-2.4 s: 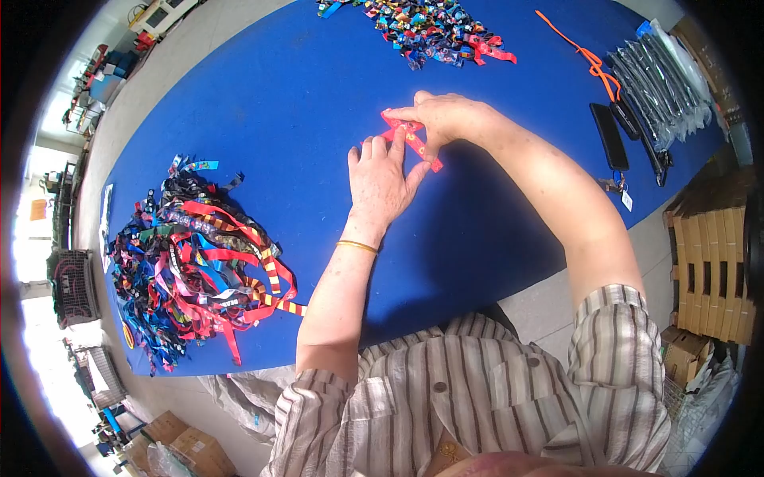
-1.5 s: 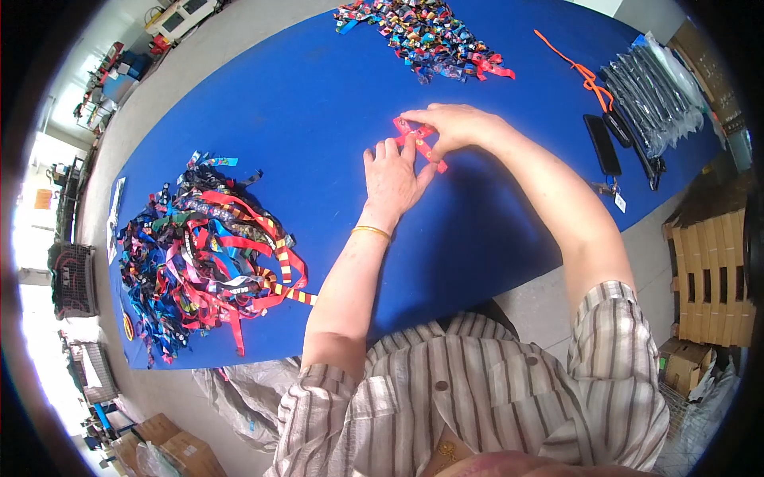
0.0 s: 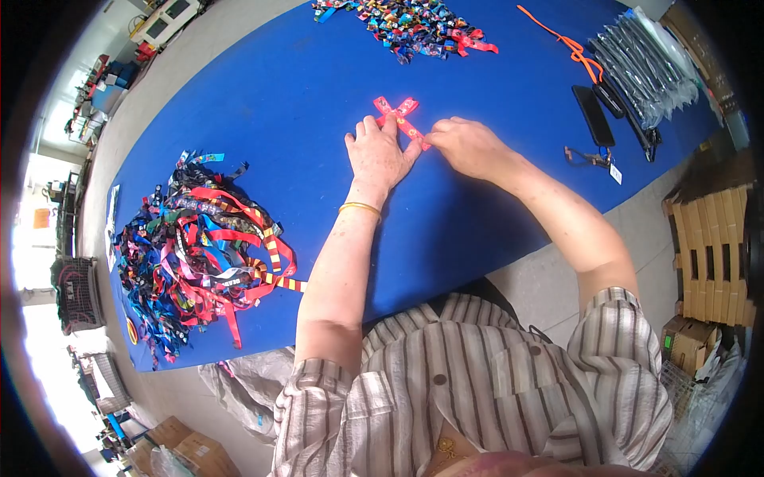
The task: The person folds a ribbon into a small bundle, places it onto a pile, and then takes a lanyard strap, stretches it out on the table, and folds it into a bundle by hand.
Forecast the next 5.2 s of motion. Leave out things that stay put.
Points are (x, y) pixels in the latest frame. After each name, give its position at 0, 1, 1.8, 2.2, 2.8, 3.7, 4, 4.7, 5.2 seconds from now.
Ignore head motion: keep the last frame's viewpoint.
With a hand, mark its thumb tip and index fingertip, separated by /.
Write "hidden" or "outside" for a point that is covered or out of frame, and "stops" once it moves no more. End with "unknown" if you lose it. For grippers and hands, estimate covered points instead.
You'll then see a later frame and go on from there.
red patterned ribbon: (399, 119) (397, 117) (381, 116) (382, 114) (388, 117) (383, 115) (365, 89) (335, 18) (332, 10)
left hand: (418, 141)/(388, 115) (417, 140)/(390, 114) (400, 153)/(367, 128) (395, 148)/(370, 128) (392, 136)/(387, 109) (393, 138)/(391, 115) (378, 132)/(369, 106) (389, 134)/(379, 112) (389, 133)/(379, 113)
right hand: (439, 145)/(433, 143) (427, 123)/(416, 117) (398, 122)/(391, 116) (394, 119)/(393, 117) (404, 125)/(401, 125) (396, 113)/(403, 107) (378, 83)/(382, 76) (339, 13)/(342, 10) (337, 5)/(336, 2)

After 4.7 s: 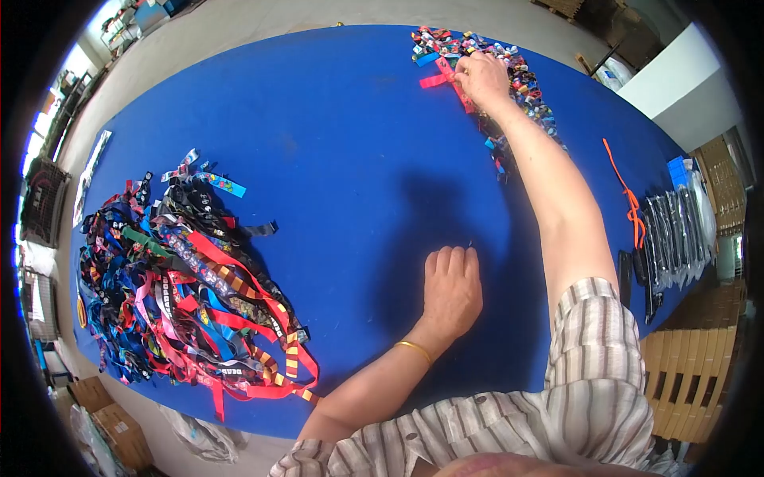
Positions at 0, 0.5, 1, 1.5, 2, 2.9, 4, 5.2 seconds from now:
red patterned ribbon: (450, 79) (443, 60) stops
left hand: (470, 277)/(471, 249) (470, 277)/(470, 250) (470, 280)/(470, 250) (470, 281)/(470, 250) (469, 280)/(470, 250) (471, 280)/(471, 250) (471, 283)/(467, 262) (489, 286)/(486, 250)
right hand: (457, 74)/(461, 73) (450, 58)/(451, 53) (447, 52)/(449, 49) (448, 53)/(448, 50) (446, 53)/(448, 48) (435, 72)/(434, 69) (379, 194)/(373, 158) (412, 224)/(412, 187)

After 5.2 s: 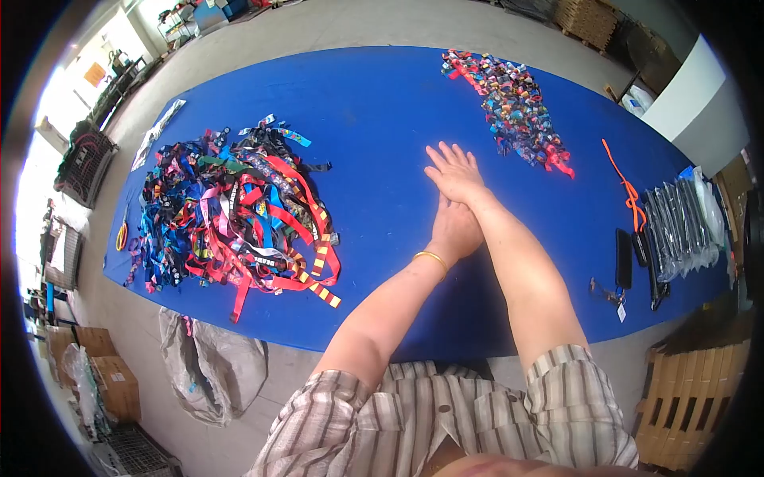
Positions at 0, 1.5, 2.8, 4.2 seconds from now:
left hand: (485, 218)/(482, 190) (454, 213)/(456, 211) (450, 207)/(454, 199) (463, 209)/(470, 201)
right hand: (428, 170)/(431, 148) (434, 182)/(434, 159) (435, 183)/(433, 161) (226, 194)/(221, 192)

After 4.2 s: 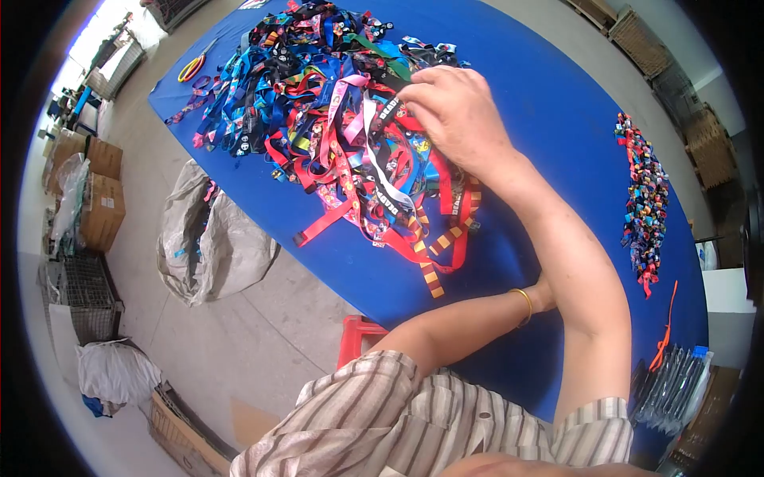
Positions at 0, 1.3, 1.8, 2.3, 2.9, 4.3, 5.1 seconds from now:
black Deadpool lanyard strap: (389, 112) (606, 209) (606, 271) (593, 292) (599, 316) (630, 327) (585, 304)
left hand: (589, 280)/(593, 275) (586, 267)/(587, 272) (583, 309)/(582, 314) (589, 297)/(602, 278) (596, 315)/(605, 315) (634, 354)/(617, 352) (548, 252)/(546, 249)
right hand: (414, 105)/(407, 96) (648, 162)/(642, 161) (680, 253)/(678, 250) (679, 285)/(672, 279) (667, 358)/(668, 351) (654, 351)/(641, 343) (617, 353)/(615, 353)

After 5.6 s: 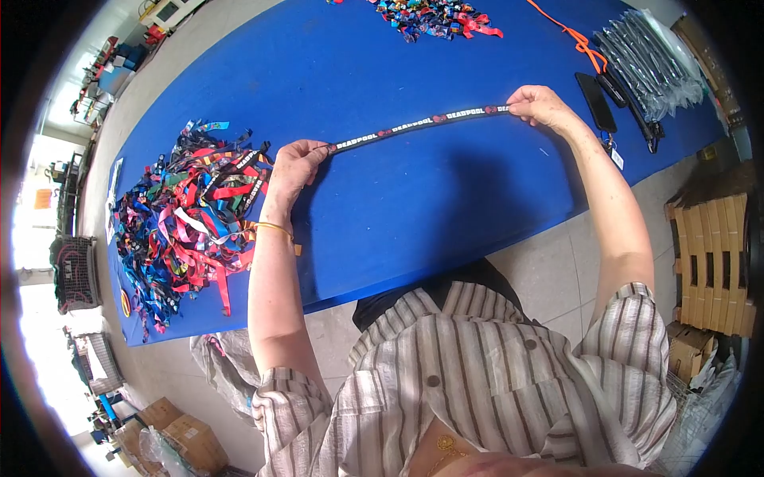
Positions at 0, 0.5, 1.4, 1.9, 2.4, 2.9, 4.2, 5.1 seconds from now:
black Deadpool lanyard strap: (236, 169) (236, 169) (236, 169) (232, 182) (246, 182) stops
left hand: (325, 149)/(329, 153) (322, 157)/(309, 168) (320, 154)/(309, 165) (240, 190)/(234, 195) (277, 162)/(274, 161) (326, 157)/(320, 159) (320, 160)/(313, 163) (386, 146)/(382, 137)
right hand: (511, 108)/(509, 107) (515, 112)/(520, 109) (354, 153)/(355, 116) (354, 159)/(353, 122) stops

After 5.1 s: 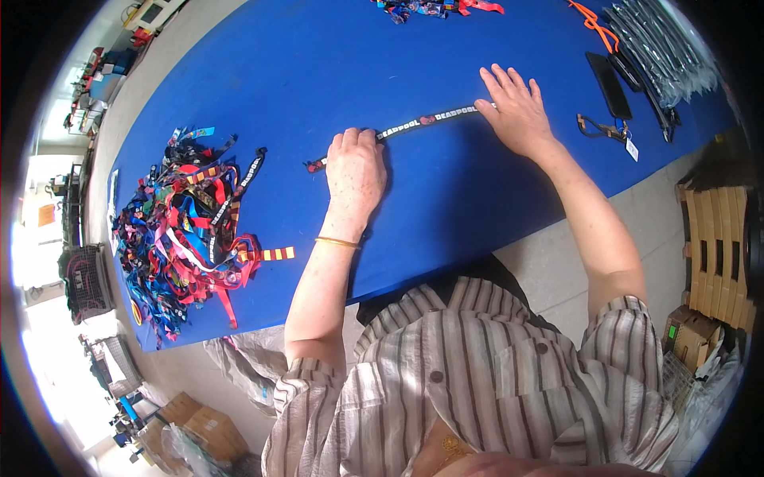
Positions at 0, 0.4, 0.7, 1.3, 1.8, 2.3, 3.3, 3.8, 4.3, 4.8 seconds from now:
black Deadpool lanyard strap: (412, 124) (413, 125) (412, 125) (399, 92) (391, 85) (393, 91) (397, 111) (403, 116) (373, 97) (369, 96)
left hand: (375, 147)/(370, 137) (372, 140)/(368, 143) (374, 143)/(370, 145) (381, 87)/(390, 91) (377, 90)/(384, 92) (382, 88)/(391, 91) (386, 93)/(391, 93) (400, 103)/(401, 104) (360, 84)/(364, 88) (350, 79)/(362, 87)
right hand: (480, 102)/(487, 70) (480, 102)/(486, 69) (482, 103)/(487, 71) (400, 76)/(395, 98) (396, 78)/(385, 74) (396, 86)/(394, 89) (393, 92)/(406, 98) (396, 86)/(402, 91) (386, 115)/(381, 77) (389, 112)/(381, 90)

